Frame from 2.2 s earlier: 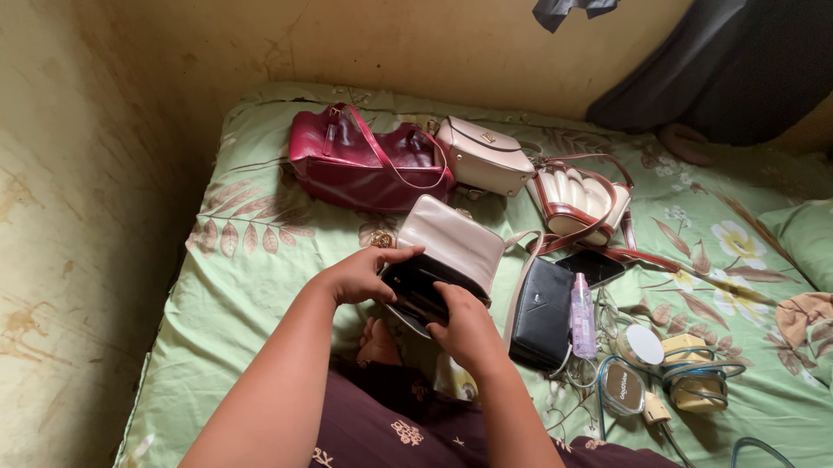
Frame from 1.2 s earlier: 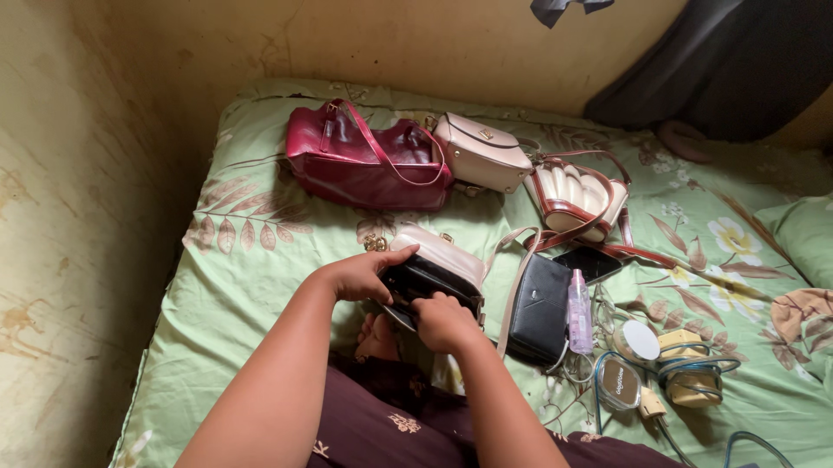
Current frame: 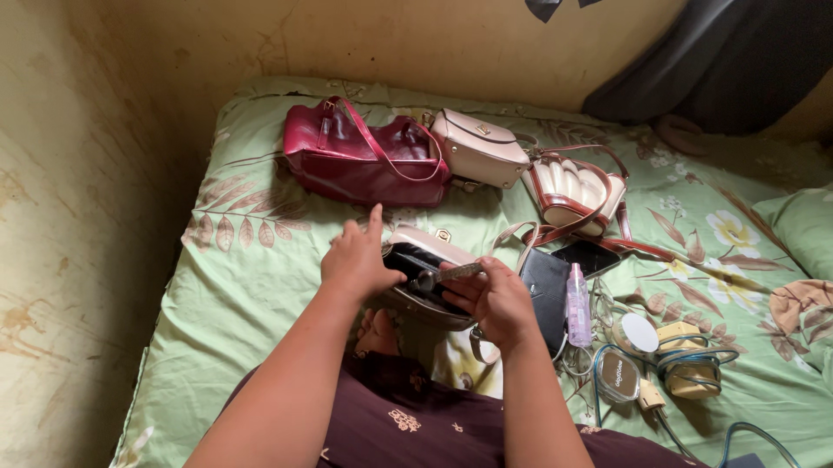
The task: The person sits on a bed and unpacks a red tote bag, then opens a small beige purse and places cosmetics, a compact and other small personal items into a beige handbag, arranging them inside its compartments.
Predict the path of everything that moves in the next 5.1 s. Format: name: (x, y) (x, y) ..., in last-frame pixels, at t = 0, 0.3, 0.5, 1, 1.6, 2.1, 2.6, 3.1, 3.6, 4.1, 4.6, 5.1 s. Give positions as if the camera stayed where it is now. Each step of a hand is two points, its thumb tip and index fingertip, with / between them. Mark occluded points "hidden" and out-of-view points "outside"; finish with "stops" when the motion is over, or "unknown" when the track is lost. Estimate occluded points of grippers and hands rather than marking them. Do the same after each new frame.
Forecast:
silver wristwatch: (429, 278) (432, 268) (451, 251) (436, 251) (438, 278) (455, 264) (428, 244) (438, 283) (491, 265) (550, 268) (541, 290) (538, 294)
left hand: (401, 282)/(377, 205) (427, 286)/(433, 248) (435, 270)/(448, 243) (436, 234)/(443, 268) (425, 224)/(454, 292) (435, 261)/(434, 276) (411, 224)/(408, 223) (431, 261)/(431, 244) (435, 242)/(434, 232) (429, 246)/(431, 235) stops
right hand: (487, 259)/(475, 265) (498, 254)/(477, 257) (513, 247)/(492, 250) (468, 265)/(467, 239) (469, 263)/(461, 256) (509, 266)/(503, 265) (460, 291)/(457, 272) (450, 280)/(436, 281) (511, 268)/(491, 249) (555, 268)/(554, 246) (545, 287)/(548, 282) (539, 301)/(558, 295)

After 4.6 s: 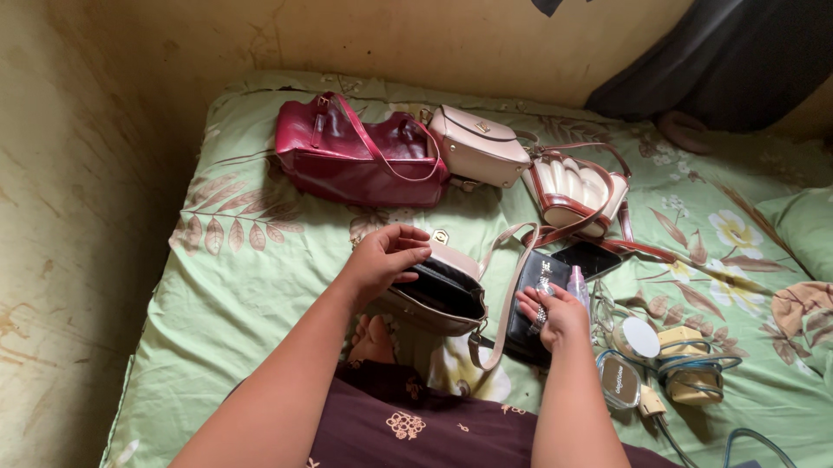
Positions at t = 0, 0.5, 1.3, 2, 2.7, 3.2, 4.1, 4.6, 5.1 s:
dark red lip gloss tube: hidden hidden hidden hidden hidden (419, 276) (469, 260) (567, 284) (559, 304)
pale pink cosmetic tube: hidden hidden hidden hidden hidden (431, 291) (448, 288) (442, 286) (431, 286)
left hand: (424, 252)/(427, 239) (425, 257)/(425, 243) (382, 281)/(397, 263) (381, 297)/(405, 278) (384, 299)/(405, 278) (394, 286)/(405, 262) (413, 245)/(408, 239) (415, 246)/(408, 247) (415, 247)/(406, 248)
right hand: (545, 290)/(548, 285) (539, 305)/(558, 298) (447, 283)/(445, 275) (422, 316)/(428, 300) (417, 314)/(427, 302) (434, 293)/(440, 274) (469, 275)/(461, 274) (560, 303)/(565, 305) (548, 316)/(561, 322)

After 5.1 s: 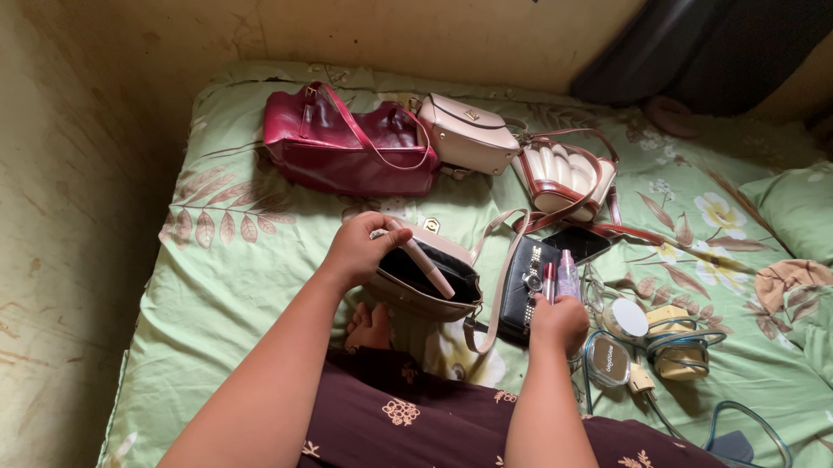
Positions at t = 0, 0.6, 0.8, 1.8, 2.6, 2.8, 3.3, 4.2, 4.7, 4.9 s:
pale pink cosmetic tube: (420, 259) (422, 264) (417, 260) (545, 271) (545, 281) stops
left hand: (407, 232)/(399, 234) (409, 233)/(403, 233) (407, 233)/(401, 231) (404, 219)/(396, 210) (395, 259)/(400, 243) (388, 271)/(403, 240) (378, 288)/(406, 269) (379, 300)/(407, 268) stops
right hand: (540, 298)/(553, 303) (444, 273)/(450, 266) (428, 285)/(433, 267) (540, 299)/(552, 304) (522, 273)/(531, 267) (492, 266)/(493, 259) (430, 305)/(423, 294) (422, 310)/(421, 310) (421, 310)/(417, 310) (411, 308)/(411, 306)

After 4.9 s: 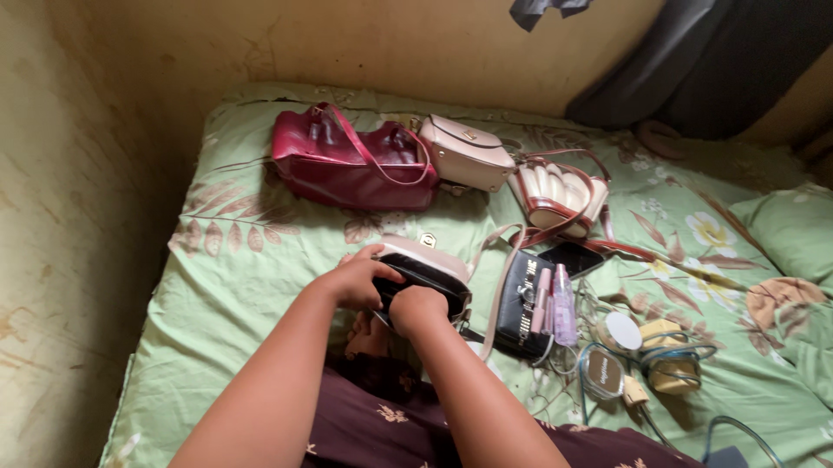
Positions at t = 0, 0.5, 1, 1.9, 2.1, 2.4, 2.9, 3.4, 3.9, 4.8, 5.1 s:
silver cosmetic tube: hidden hidden (402, 288) (538, 273) (516, 278) (508, 283) (518, 284) stops
left hand: (373, 310)/(401, 278) (376, 307)/(403, 277) (380, 300)/(402, 275) (385, 299)/(397, 275) (386, 298)/(398, 275) stops
right hand: (406, 317)/(406, 316) (414, 315)/(416, 317) (406, 299)/(406, 286) (532, 286)/(544, 281) (516, 295)/(522, 290) (514, 298)/(519, 298) (522, 301)/(527, 303) (518, 297)/(527, 300) (514, 293)/(531, 293) (518, 298)/(533, 295) (518, 298)/(530, 296)

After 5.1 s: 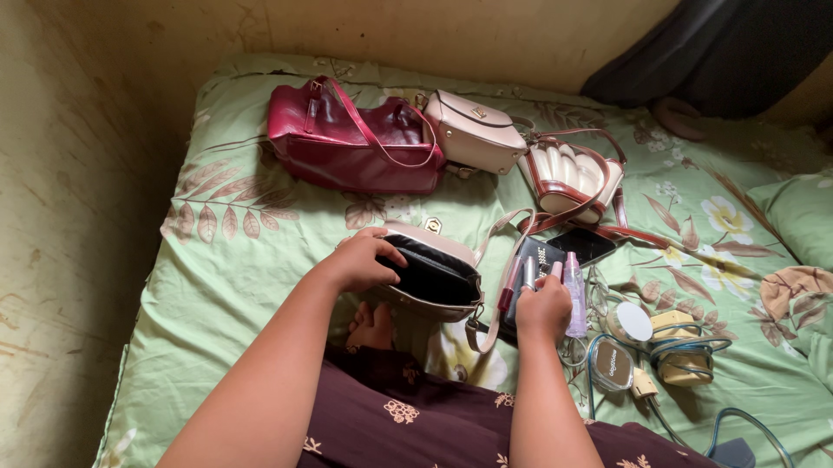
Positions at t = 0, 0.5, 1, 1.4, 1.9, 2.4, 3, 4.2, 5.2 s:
dark red lip gloss tube: (509, 283) (509, 283) (510, 275) (510, 275) (509, 270) (528, 270) (533, 271) (531, 286) (531, 286)
silver cosmetic tube: (528, 274) (524, 271) (524, 269) (524, 269) (524, 269) (539, 271) (545, 272) (540, 291) (540, 291)
left hand: (392, 283)/(402, 264) (393, 284)/(402, 264) (392, 284)/(402, 265) (391, 284)/(401, 264) (393, 284)/(402, 265) (392, 283)/(401, 265) (393, 283)/(402, 265) (380, 304)/(415, 260) (383, 310)/(418, 262)
right hand: (526, 289)/(539, 287) (518, 286)/(524, 293) (493, 290)/(516, 298) (492, 294)/(522, 286) (507, 293)/(511, 285) (519, 294)/(527, 282) (523, 294)/(531, 281) (467, 283)/(478, 275) (451, 275)/(450, 266)

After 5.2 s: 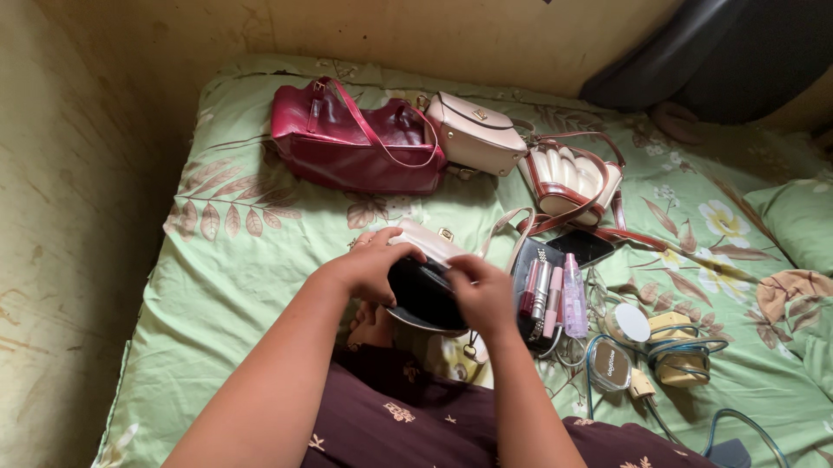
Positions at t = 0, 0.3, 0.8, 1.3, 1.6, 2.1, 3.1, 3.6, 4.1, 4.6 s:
left hand: (386, 308)/(420, 261) (389, 310)/(421, 260) (387, 311)/(419, 260) (391, 305)/(420, 261) (403, 307)/(414, 251) (385, 279)/(403, 213) (402, 269)/(371, 232) (412, 259)/(394, 232) (392, 239)/(371, 245) (393, 259)/(371, 238)
right hand: (452, 274)/(451, 265) (406, 304)/(421, 316) (406, 308)/(418, 319) (408, 305)/(418, 315) (441, 264)/(437, 256) (475, 272)/(484, 272) (491, 261)/(494, 254) (498, 271)/(488, 263) (477, 273)/(482, 261) (457, 273)/(466, 258)

